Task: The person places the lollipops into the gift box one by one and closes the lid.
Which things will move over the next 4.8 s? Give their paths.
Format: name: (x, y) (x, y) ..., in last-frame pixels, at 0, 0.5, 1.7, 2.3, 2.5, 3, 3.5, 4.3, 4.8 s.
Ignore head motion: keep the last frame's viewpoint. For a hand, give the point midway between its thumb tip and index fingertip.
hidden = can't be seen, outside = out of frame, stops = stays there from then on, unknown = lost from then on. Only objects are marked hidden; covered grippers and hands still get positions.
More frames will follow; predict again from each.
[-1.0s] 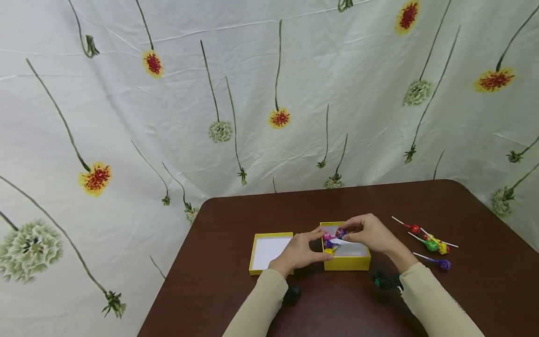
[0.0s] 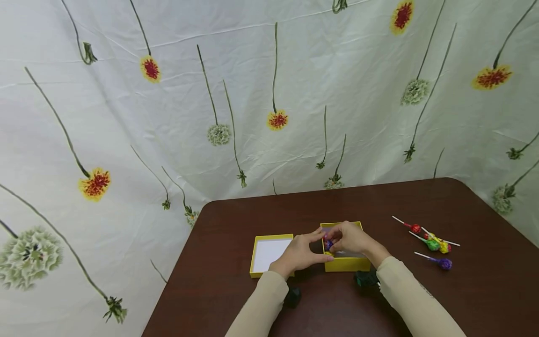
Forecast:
red lollipop: (412, 227) (412, 227) (410, 225) (411, 226) (410, 224) (401, 218) (396, 216) (372, 217) (349, 222)
right hand: (316, 245) (329, 229) (401, 221) (402, 229) (400, 227) (392, 220) (380, 211) (358, 217) (337, 222)

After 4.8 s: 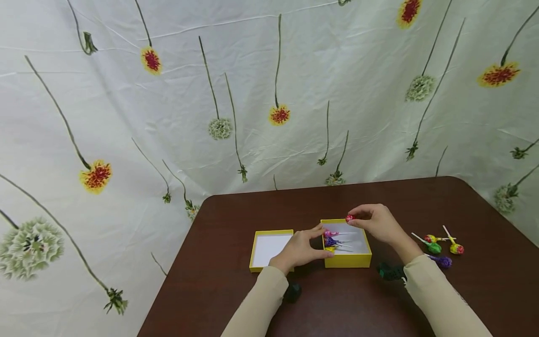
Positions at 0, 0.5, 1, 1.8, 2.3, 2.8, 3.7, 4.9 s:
red lollipop: (349, 219) (331, 229) stops
yellow and red lollipop: (434, 239) (434, 239) (434, 239) (434, 239) (434, 239) (432, 238) (429, 236) (386, 225)
right hand: (337, 219) (318, 228) (316, 230) (323, 222) (368, 218) (413, 232) (415, 235) (371, 225)

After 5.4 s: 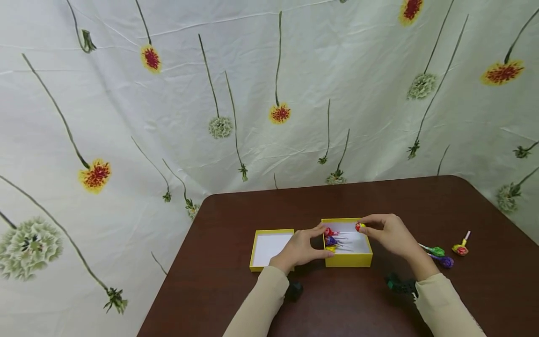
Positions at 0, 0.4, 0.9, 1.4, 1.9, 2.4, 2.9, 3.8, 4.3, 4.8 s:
yellow and red lollipop: (361, 227) (342, 233) (333, 244) (330, 247) stops
green lollipop: (435, 251) (435, 251) (435, 251) (435, 251) (435, 251) (435, 251) (435, 251) (438, 255) (435, 252) (429, 241)
right hand: (348, 227) (330, 233) (321, 244) (318, 248) (319, 248) (329, 235) (388, 227) (427, 248) (424, 253) (420, 241)

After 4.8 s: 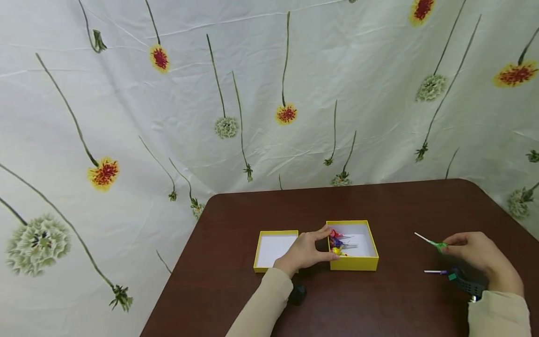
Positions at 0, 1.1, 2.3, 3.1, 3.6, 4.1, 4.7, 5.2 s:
green lollipop: (438, 245) (399, 215) (345, 246) (348, 252) stops
right hand: (428, 246) (388, 208) (330, 244) (332, 246) (364, 227) (448, 226) unknown

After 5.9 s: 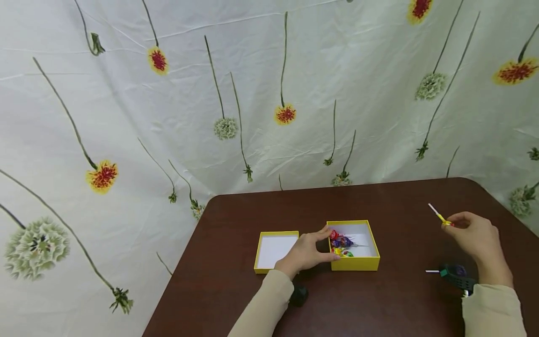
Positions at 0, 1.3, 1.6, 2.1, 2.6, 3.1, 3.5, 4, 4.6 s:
yellow and red lollipop: (446, 223) (387, 210) (370, 215) (344, 234) (341, 245) stops
right hand: (435, 223) (371, 210) (355, 216) (331, 234) (327, 245) (328, 245) (331, 239) (385, 231) (436, 252)

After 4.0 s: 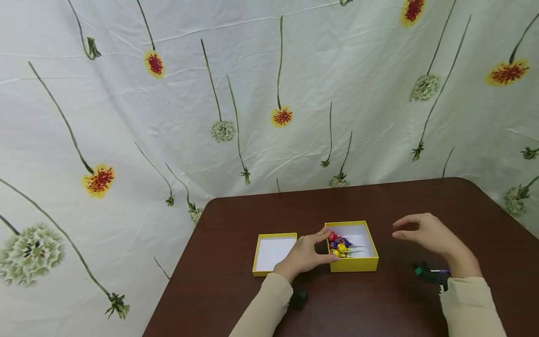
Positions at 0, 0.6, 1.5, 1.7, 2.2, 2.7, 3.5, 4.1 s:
purple lollipop: (446, 271) (446, 271) (447, 268) (444, 264) (434, 246) (407, 229) (367, 222) (337, 234)
right hand: (383, 231) (433, 251) (438, 264) (435, 261) (422, 244) (398, 226) (356, 219) (328, 236)

